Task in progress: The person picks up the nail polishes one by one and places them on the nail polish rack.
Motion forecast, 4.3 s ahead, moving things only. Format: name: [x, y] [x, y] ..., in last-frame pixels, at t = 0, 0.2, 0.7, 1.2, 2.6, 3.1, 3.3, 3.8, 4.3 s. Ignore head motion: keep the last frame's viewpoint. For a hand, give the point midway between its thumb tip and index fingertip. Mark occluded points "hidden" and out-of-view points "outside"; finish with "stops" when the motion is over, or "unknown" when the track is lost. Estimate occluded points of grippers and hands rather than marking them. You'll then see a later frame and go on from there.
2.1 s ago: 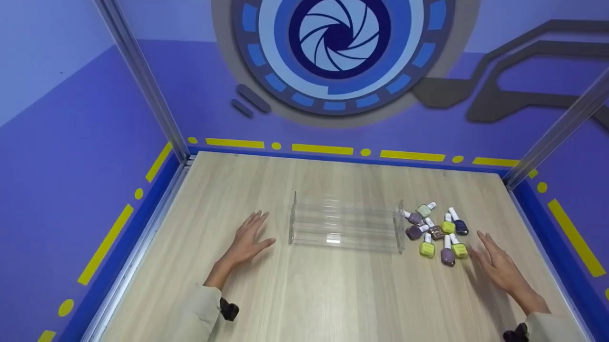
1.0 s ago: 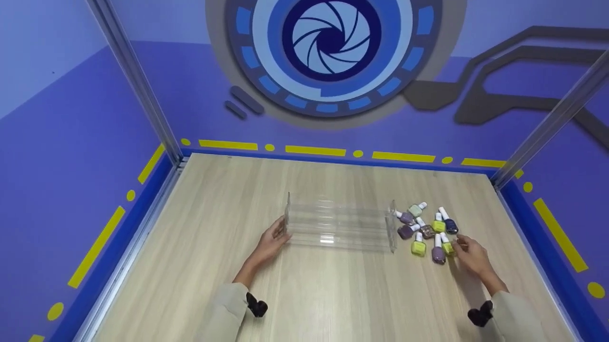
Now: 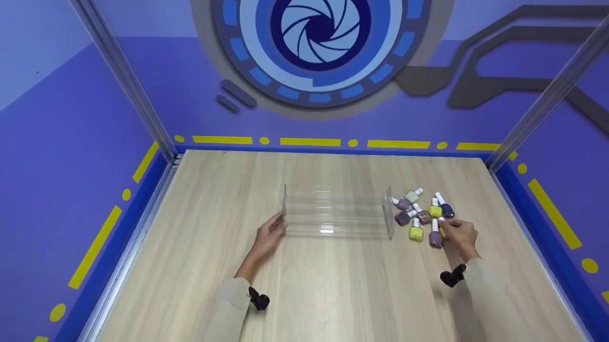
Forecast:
yellow nail polish bottle: [443, 229] [445, 228] [449, 231] [451, 231] [414, 211] [394, 207] [386, 205] [362, 202] [339, 196]
right hand: [444, 227] [447, 228] [453, 227] [452, 226] [420, 207] [399, 203] [389, 202] [366, 201] [344, 194]

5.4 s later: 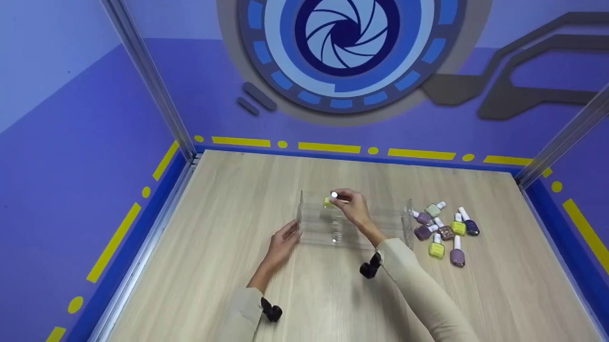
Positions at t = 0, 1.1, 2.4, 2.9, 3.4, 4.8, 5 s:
right hand: [334, 200] [344, 198] [440, 205] [465, 226] [472, 232] [455, 224] [456, 225]

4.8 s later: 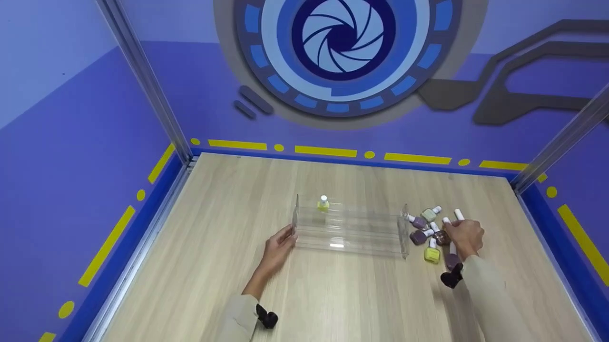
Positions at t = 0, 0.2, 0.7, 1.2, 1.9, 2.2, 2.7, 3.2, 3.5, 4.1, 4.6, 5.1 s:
yellow nail polish bottle: [448, 228] [448, 228] [452, 228] [458, 225] [460, 221] [453, 219] [429, 217] [406, 217] [391, 220] [370, 222] [358, 223] [348, 223]
right hand: [451, 229] [452, 230] [456, 226] [468, 224] [468, 220] [460, 218] [437, 218] [412, 216] [396, 220] [375, 222] [363, 224] [354, 224]

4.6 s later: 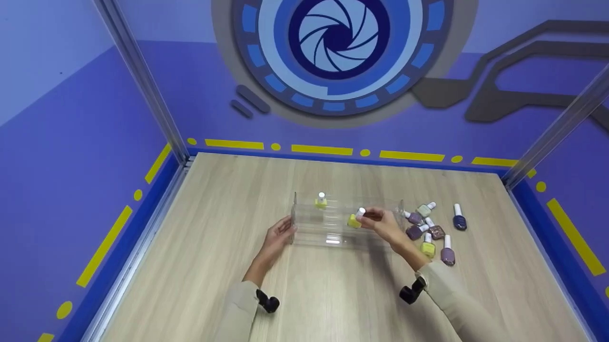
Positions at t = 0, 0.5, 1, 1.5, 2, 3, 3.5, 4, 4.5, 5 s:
yellow nail polish bottle: [356, 219] [345, 219] [336, 217] [329, 216] [325, 218] stops
right hand: [361, 220] [352, 220] [343, 218] [335, 217] [330, 220] [330, 220] [361, 210] [411, 204] [435, 225] [436, 242]

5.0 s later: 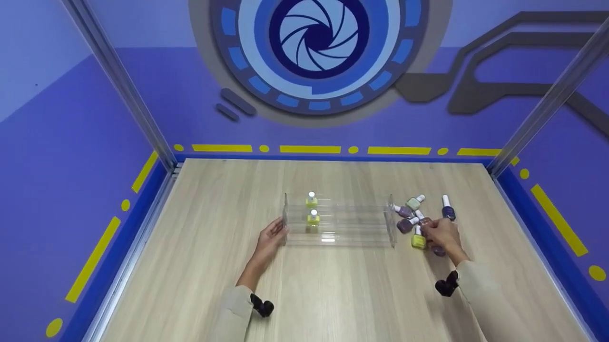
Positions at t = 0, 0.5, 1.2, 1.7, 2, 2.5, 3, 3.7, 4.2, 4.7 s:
yellow nail polish bottle: [419, 239] [418, 240] [420, 235] [422, 228] [415, 222] [389, 222] [361, 225] [326, 230] [319, 229] [315, 233]
right hand: [426, 233] [422, 238] [428, 231] [430, 224] [422, 219] [394, 219] [366, 224] [330, 226] [324, 227] [318, 230]

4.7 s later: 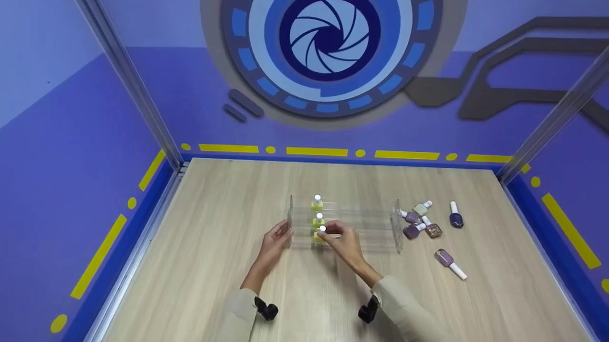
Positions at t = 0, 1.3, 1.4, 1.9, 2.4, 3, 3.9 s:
right hand: [323, 234] [324, 240] [329, 239] [354, 237] [410, 238] [446, 264] [445, 249]

